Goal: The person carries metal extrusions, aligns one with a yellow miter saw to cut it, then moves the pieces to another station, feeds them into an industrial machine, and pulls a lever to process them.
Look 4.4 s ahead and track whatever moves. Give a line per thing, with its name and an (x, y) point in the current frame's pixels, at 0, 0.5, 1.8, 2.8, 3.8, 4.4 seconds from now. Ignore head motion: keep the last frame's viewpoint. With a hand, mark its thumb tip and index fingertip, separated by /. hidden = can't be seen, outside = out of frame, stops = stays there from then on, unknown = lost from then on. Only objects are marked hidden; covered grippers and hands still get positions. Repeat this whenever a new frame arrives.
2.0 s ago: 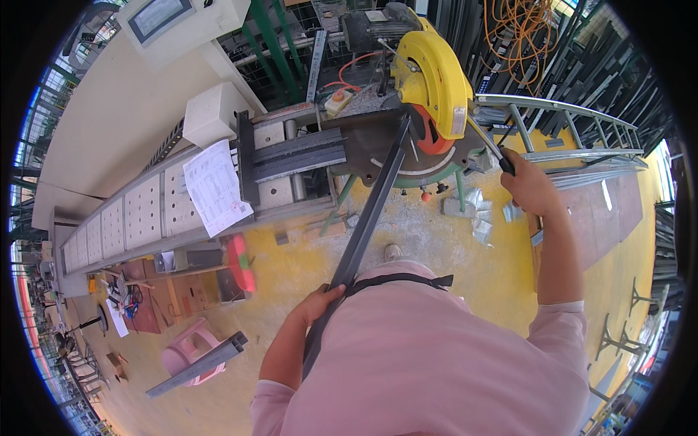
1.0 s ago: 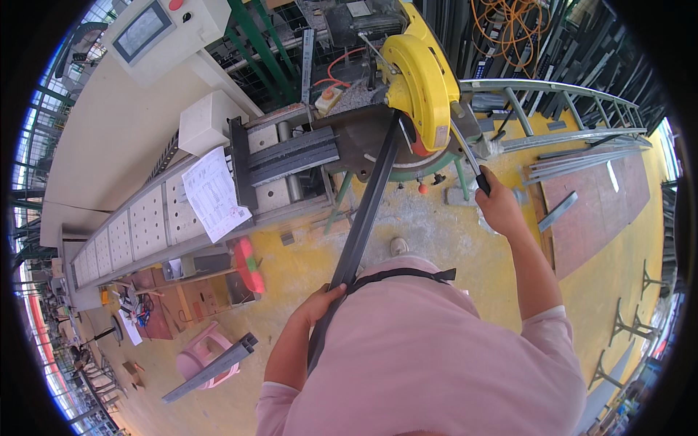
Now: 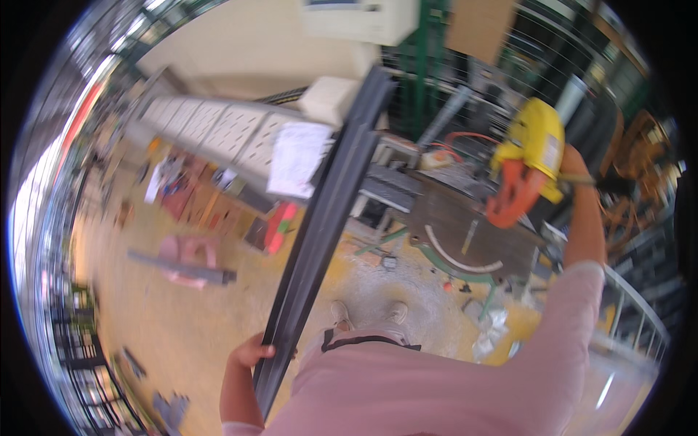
long dark gray metal extrusion: (316, 240) (249, 271) (151, 346) (157, 263) (147, 270) (112, 270)
stack of dark gray metal extrusions: (183, 269) (183, 269) (183, 269) (175, 268) (163, 277) (124, 274)
left hand: (272, 351)/(292, 341) (252, 356)/(270, 346) (131, 355)/(137, 346) (151, 261)/(155, 262) (144, 269)/(149, 268) (109, 271)/(112, 268)
right hand: (550, 159)/(549, 150) (554, 128)/(557, 120) (180, 324)/(180, 315) (174, 279)/(170, 261) (156, 265)/(167, 272) (118, 258)/(125, 262)

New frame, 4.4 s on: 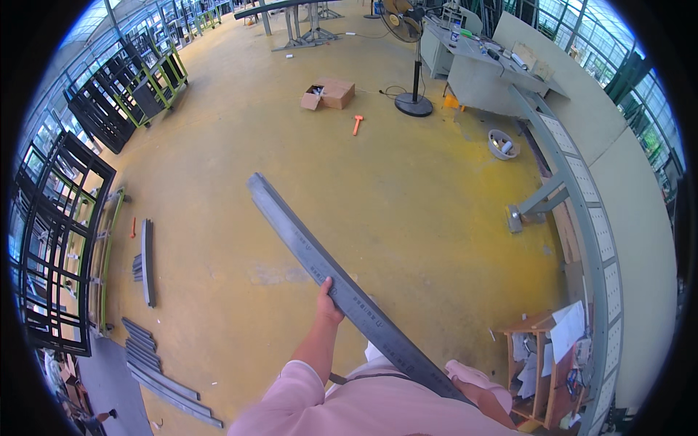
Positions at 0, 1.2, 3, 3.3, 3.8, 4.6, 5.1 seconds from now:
long dark gray metal extrusion: (349, 296) (245, 73) (378, 8) (398, 13) (438, 16) (460, 40) (462, 40)
stack of dark gray metal extrusions: (345, 302) (250, 80) (379, 12) (399, 17) (439, 20) (460, 40) (461, 40)
left hand: (329, 278)/(341, 277) (229, 66)/(237, 66) (382, 2)/(385, 5) (401, 7)/(405, 10) (449, 12)/(452, 17) (480, 43)/(482, 53) (480, 47)/(484, 57)
right hand: (453, 375)/(450, 387) (295, 86)/(302, 96) (337, 19)/(345, 29) (350, 21)/(356, 30) (393, 15)/(396, 26) (420, 23)/(417, 33) (431, 26)/(429, 30)

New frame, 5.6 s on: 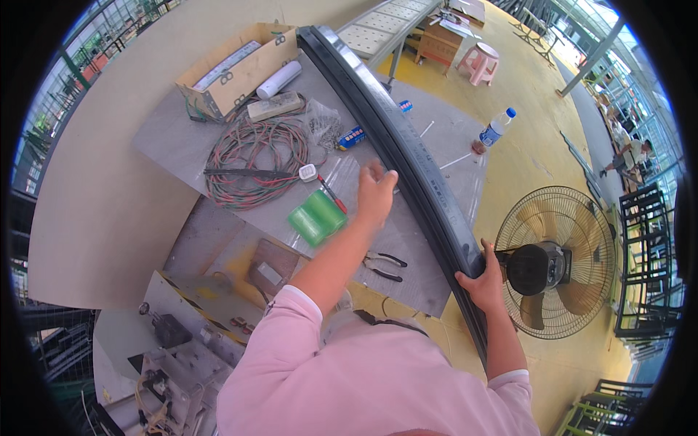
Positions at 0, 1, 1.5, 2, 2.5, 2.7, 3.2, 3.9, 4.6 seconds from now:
long dark gray metal extrusion: (412, 174) (454, 415) outside outside outside outside outside outside outside
long dark gray metal extrusion: hidden (554, 350) outside outside outside outside outside outside outside
stack of dark gray metal extrusions: (404, 185) (353, 284) stops
left hand: (394, 173)/(379, 163) (470, 414)/(473, 403) outside outside outside outside outside outside outside
right hand: (460, 277)/(485, 242) (551, 405)/(573, 390) unknown

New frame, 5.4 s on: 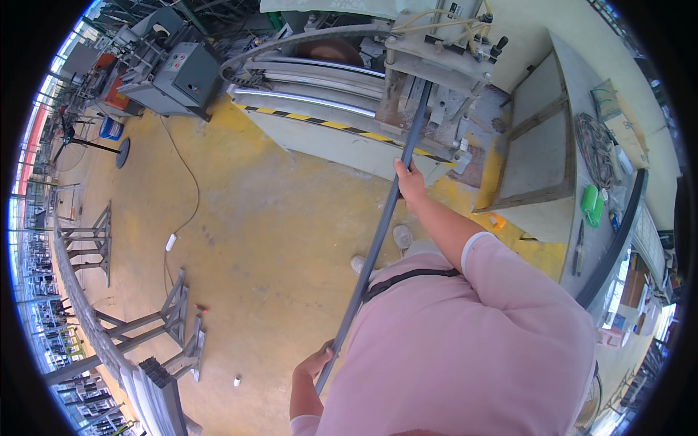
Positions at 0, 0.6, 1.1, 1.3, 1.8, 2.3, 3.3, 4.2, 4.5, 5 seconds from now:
long dark gray metal extrusion: (378, 238) (364, 240) (360, 234) (366, 223) (375, 207) (377, 197) (374, 181) (296, 217) (288, 223) (302, 222)
long dark gray metal extrusion: (382, 238) (377, 240) (378, 238) (381, 227) (388, 212) (391, 201) (384, 186) (310, 226) (302, 230) (316, 230)
left hand: (331, 349)/(337, 341) (331, 341)/(327, 338) (327, 331)/(317, 325) (333, 325)/(325, 320) (358, 266)/(350, 267) (365, 248)/(357, 254) (355, 293)/(339, 284) (324, 318)/(298, 310) (310, 318)/(294, 319) (336, 318)/(308, 313)
right hand: (396, 159)/(401, 159) (389, 149)/(408, 129) (393, 139)/(407, 122) (392, 138)/(409, 122) (387, 187)/(388, 190) (387, 188)/(383, 195) (500, 73)/(496, 70) (444, 159)/(442, 156) (442, 154)/(443, 153) (442, 145)/(444, 145)

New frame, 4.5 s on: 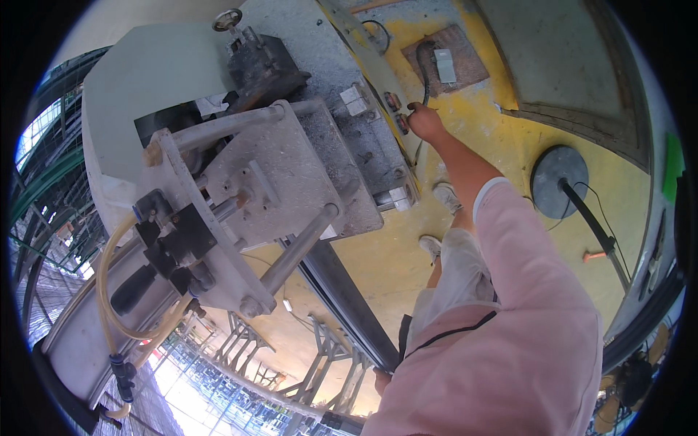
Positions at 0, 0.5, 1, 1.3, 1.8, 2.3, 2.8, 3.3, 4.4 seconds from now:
long dark gray metal extrusion: (333, 302) (338, 303) (345, 295) (349, 290) (386, 285) (377, 305) (375, 324) (380, 345) (378, 364)
long dark gray metal extrusion: (347, 296) (354, 297) (359, 291) (364, 286) (399, 284) (388, 305) (384, 324) (388, 344) (384, 364)
sliding machine carriage with pneumatic clamp: (251, 191) (251, 191) (251, 191) (251, 191) (251, 191) (256, 193) (222, 267) (226, 249) (217, 236)
left hand: (389, 367)/(381, 370) (403, 368)/(383, 371) (400, 361)/(381, 364) (407, 360)/(384, 361) (410, 358)/(393, 356) (405, 341)/(381, 344) (395, 333)/(380, 335) (387, 334)/(374, 335) (377, 346)/(364, 347)
right hand: (408, 118)/(410, 109) (401, 99)/(403, 92) (424, 124)/(422, 119) (420, 123)/(416, 118) (429, 95)/(428, 95) (403, 115)/(395, 102) (300, 181)/(325, 151) (287, 176)/(302, 140) (284, 176)/(317, 134)

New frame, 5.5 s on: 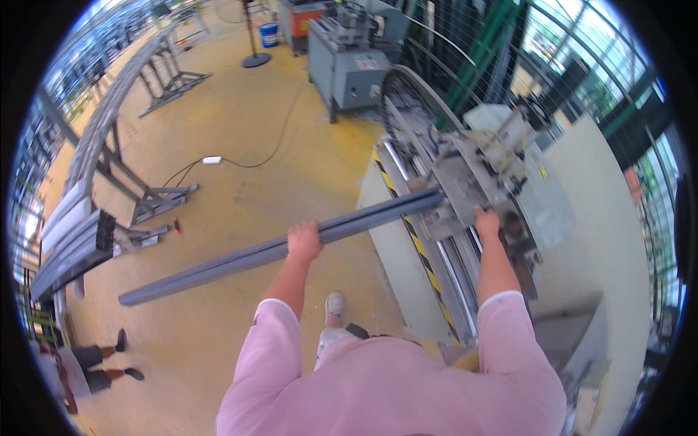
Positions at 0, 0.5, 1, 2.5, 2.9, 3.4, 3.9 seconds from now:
long dark gray metal extrusion: (294, 240) (350, 242) (346, 254) (307, 284) (285, 255) (283, 257) (283, 262)
long dark gray metal extrusion: (297, 249) (354, 250) (350, 262) (312, 288) (291, 259) (290, 260) (289, 266)
left hand: (323, 244)/(316, 228) (345, 259)/(337, 243) (357, 268)/(349, 252) (326, 277)/(322, 271) (297, 259)/(298, 240) (285, 274)/(285, 250) (282, 283)/(284, 258)
right hand: (478, 207)/(483, 211) (486, 221)/(486, 223) (521, 196)/(526, 189) (374, 210)/(368, 215) (371, 148)/(376, 142) (403, 84)/(405, 73) (403, 90)/(409, 83)

